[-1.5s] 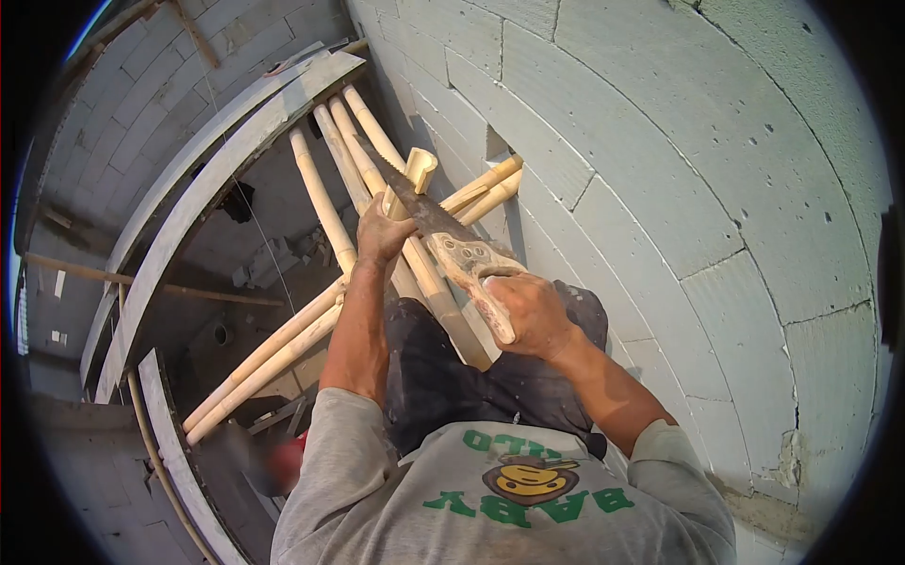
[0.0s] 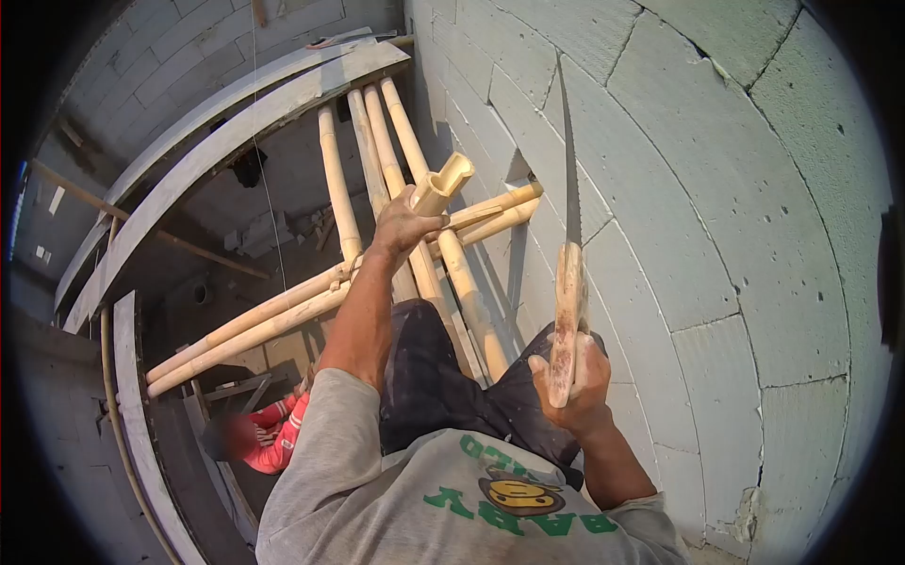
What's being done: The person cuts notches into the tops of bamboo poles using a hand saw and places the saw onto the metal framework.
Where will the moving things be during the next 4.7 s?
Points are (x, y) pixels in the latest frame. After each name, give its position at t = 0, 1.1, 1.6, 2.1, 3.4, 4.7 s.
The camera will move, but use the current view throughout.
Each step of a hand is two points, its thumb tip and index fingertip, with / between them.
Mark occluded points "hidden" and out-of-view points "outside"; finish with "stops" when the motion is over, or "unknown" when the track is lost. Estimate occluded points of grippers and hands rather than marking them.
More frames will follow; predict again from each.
hand saw with wooden handle: (570, 247) (513, 222) (513, 204) (587, 160) (498, 202) (532, 261)
bamboo pole with notched end: (421, 208) (412, 235) (411, 225) (409, 225) (406, 227) (414, 217)
left hand: (444, 222)/(425, 192) (530, 262)/(520, 251) (438, 223)/(391, 193) (431, 238)/(409, 214) (429, 241)/(406, 217) (444, 224)/(408, 192)
right hand: (530, 369)/(555, 346) (550, 326)/(579, 295) (547, 270)/(542, 258) (594, 241)/(577, 244) (528, 248)/(521, 251) (539, 322)/(537, 313)

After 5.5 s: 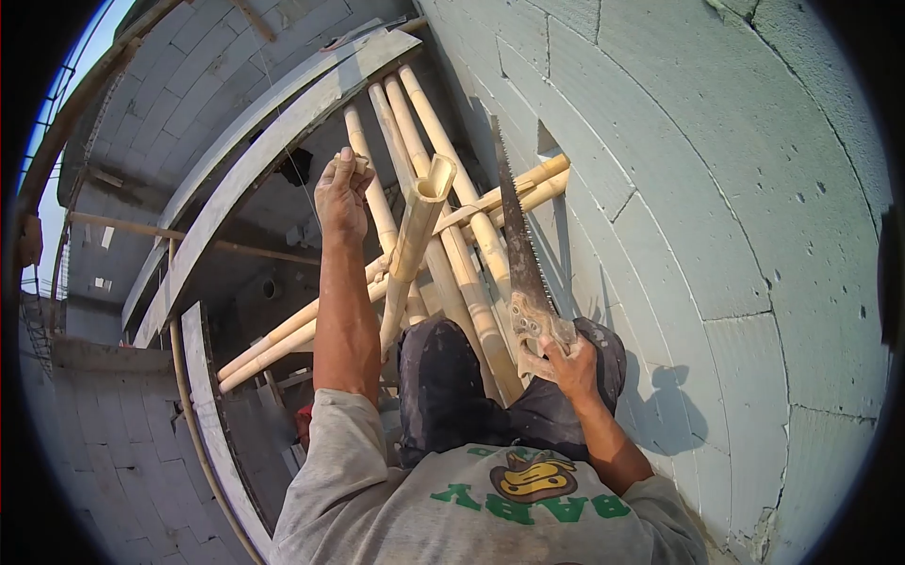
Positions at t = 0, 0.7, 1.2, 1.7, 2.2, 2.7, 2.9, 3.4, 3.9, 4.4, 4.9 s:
hand saw with wooden handle: (526, 275) (574, 337) hidden hidden hidden hidden hidden hidden hidden hidden hidden
left hand: (353, 153)/(362, 159) (457, 317)/(432, 307) (291, 247)/(327, 246) (255, 155)/(281, 190) (361, 95)/(368, 133) (409, 180)/(410, 219) (381, 256)/(385, 282) (410, 321)/(408, 334) (409, 337)/(406, 349) (309, 414)/(331, 423) (250, 476)/(273, 482)
right hand: (544, 340)/(550, 330) (613, 438)/(632, 414) unknown

